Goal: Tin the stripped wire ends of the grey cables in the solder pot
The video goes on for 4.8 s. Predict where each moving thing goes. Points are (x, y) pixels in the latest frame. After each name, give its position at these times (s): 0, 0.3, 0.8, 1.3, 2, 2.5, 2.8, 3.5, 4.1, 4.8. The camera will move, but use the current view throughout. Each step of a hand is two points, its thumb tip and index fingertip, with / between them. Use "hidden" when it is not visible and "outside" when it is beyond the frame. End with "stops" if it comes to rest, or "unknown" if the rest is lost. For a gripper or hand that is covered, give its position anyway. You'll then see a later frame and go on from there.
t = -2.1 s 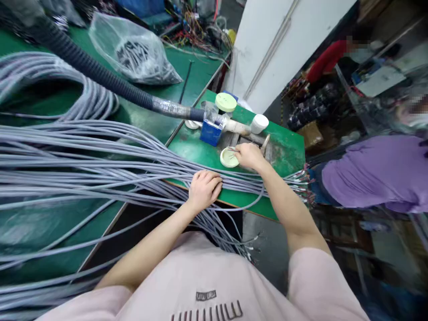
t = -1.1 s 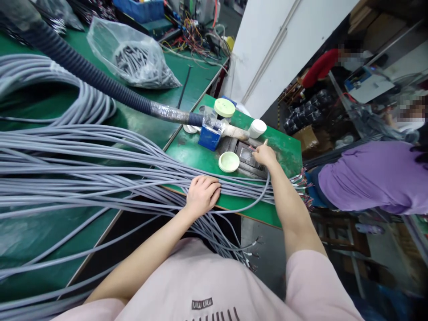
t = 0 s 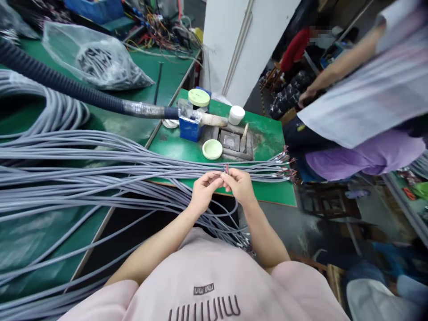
grey cable with stripped wire ends: (235, 208) (236, 209) (233, 214) (235, 206) (232, 215) (228, 215) (228, 219) (224, 220) (223, 220) (220, 213)
left hand: (223, 180)/(223, 175) (223, 177)/(222, 178) (230, 182)/(230, 175) (238, 187)/(238, 193) (241, 198)/(239, 203) (236, 193)/(236, 200) (238, 199)/(239, 208) (235, 203)/(232, 209) (231, 201)/(232, 205) (222, 190)/(224, 192)
right hand: (222, 174)/(226, 184) (224, 176)/(226, 185) (236, 185)/(237, 169) (241, 184)/(238, 179) (243, 176)/(241, 184) (263, 171)/(260, 176) (242, 190)/(234, 184) (249, 172)/(249, 177) (224, 184)/(223, 185) (231, 180)/(230, 183)

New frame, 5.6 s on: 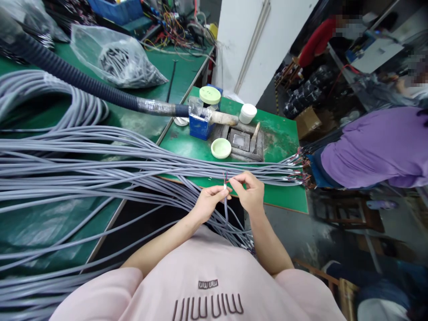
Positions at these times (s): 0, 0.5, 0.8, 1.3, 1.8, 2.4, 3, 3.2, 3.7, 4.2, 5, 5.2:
grey cable with stripped wire ends: (226, 210) (229, 211) (246, 202) (260, 186) (245, 180) (249, 170) (256, 148) (255, 147) (259, 150) (255, 208) (244, 225) (246, 223)
left hand: (230, 191)/(231, 192) (226, 182)/(227, 185) (222, 185)/(225, 177) (233, 203)/(237, 198) (227, 196)/(231, 193) (227, 196)/(231, 194) (227, 196)/(232, 194) (227, 196)/(232, 193) (228, 196)/(233, 194) (232, 190)/(237, 185) (242, 205)/(241, 208) (243, 203)/(242, 204)
right hand: (231, 178)/(232, 185) (233, 197)/(221, 194) (241, 180)/(236, 173) (245, 134)/(241, 134) (227, 135)/(225, 138) (230, 125)/(229, 129) (253, 121)/(252, 124) (252, 122)/(250, 125) (254, 120)/(251, 123) (244, 189)/(235, 183) (238, 216)/(234, 226) (237, 210)/(231, 219)

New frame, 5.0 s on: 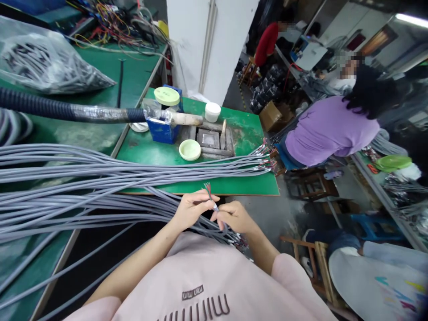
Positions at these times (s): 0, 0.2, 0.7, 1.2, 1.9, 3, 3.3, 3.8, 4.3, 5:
grey cable with stripped wire ends: (221, 220) (223, 219) (213, 207) (212, 208) (213, 207) (213, 206) (214, 206) (220, 219) (220, 223) (235, 230)
left hand: (216, 202)/(216, 205) (216, 199)/(217, 201) (208, 195)/(208, 197) (208, 193)/(206, 203) (208, 192)/(205, 199) (205, 190)/(205, 196) (204, 190)/(204, 197) (208, 196)/(209, 192) (207, 197)/(208, 204) (180, 176)/(180, 174)
right hand: (215, 213)/(213, 225) (213, 208)/(209, 218) (210, 209)/(210, 220) (209, 210)/(210, 221) (210, 210)/(211, 221) (211, 209)/(210, 221) (211, 209)/(209, 219) (213, 205)/(209, 217) (211, 211)/(210, 227) (239, 232)/(245, 241)

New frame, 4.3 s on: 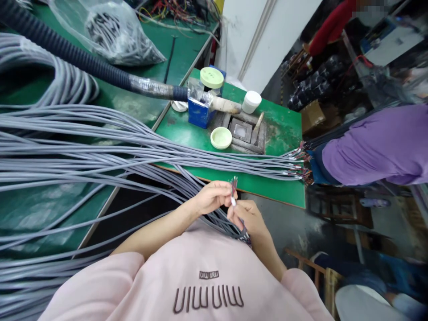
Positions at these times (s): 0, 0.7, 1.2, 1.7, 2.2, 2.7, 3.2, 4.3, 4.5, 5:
grey cable with stripped wire ends: (240, 219) (246, 228) hidden hidden hidden hidden hidden hidden hidden hidden
grey cable with stripped wire ends: hidden hidden hidden (260, 203) (249, 216) (245, 213) (244, 212) (238, 209) (235, 207) (230, 202)
left hand: (234, 191)/(232, 197) (207, 162)/(207, 160) (213, 165)/(212, 163) (236, 193)/(240, 185) (260, 205)/(253, 203) (249, 187)/(245, 183) (250, 186)/(242, 186) (244, 192)/(236, 194) (238, 188)/(231, 189) (228, 181)/(223, 180)
right hand: (232, 205)/(228, 220) (250, 232)/(254, 242) (235, 186)/(224, 171) (259, 203)/(247, 202) (245, 214)/(238, 219) (241, 211)/(234, 215) (240, 210)/(234, 215) (245, 195)/(241, 196) (239, 193)/(238, 191) (231, 183)/(231, 186)

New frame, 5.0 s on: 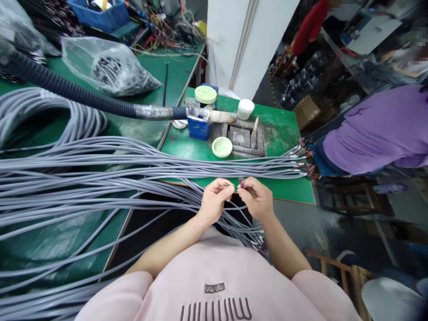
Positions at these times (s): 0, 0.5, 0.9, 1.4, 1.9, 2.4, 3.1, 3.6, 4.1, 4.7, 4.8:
grey cable with stripped wire ends: (239, 208) (249, 189) (247, 184) (249, 178) (254, 172) (254, 169) (255, 167) (259, 183) (250, 207) (250, 212) (249, 212)
left hand: (235, 188)/(230, 187) (222, 174)/(221, 169) (214, 172)/(214, 173) (214, 172)/(214, 173) (215, 173)/(214, 172) (215, 172)/(214, 172) (215, 172)/(214, 172) (215, 172)/(214, 172) (241, 187)/(240, 179) (246, 184)/(244, 185) (245, 184)/(243, 185)
right hand: (238, 189)/(238, 192) (235, 152)/(236, 156) (223, 142)/(224, 144) (229, 137)/(230, 139) (247, 134)/(248, 136) (245, 134)/(246, 135) (246, 135)/(246, 136) (252, 147)/(255, 152) (248, 180)/(248, 184) (250, 186)/(250, 190) (249, 188)/(250, 190)

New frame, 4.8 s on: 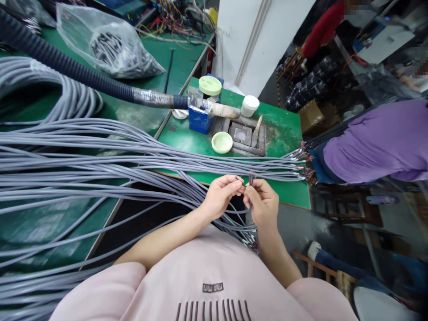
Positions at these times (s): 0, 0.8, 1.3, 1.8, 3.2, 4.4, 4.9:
grey cable with stripped wire ends: (243, 211) (245, 219) (245, 218) (249, 216) (243, 221) (229, 216) (259, 188)
left hand: (243, 182)/(241, 183) (240, 180)/(238, 181) (245, 190)/(245, 181) (255, 207)/(254, 205) (251, 213)/(251, 212) (229, 183)/(230, 192) (199, 167)/(201, 162)
right hand: (246, 187)/(246, 189) (248, 198)/(249, 182) (247, 196)/(251, 179) (262, 190)/(261, 189) (280, 184)/(272, 190) (230, 204)/(219, 202) (255, 138)/(248, 135)

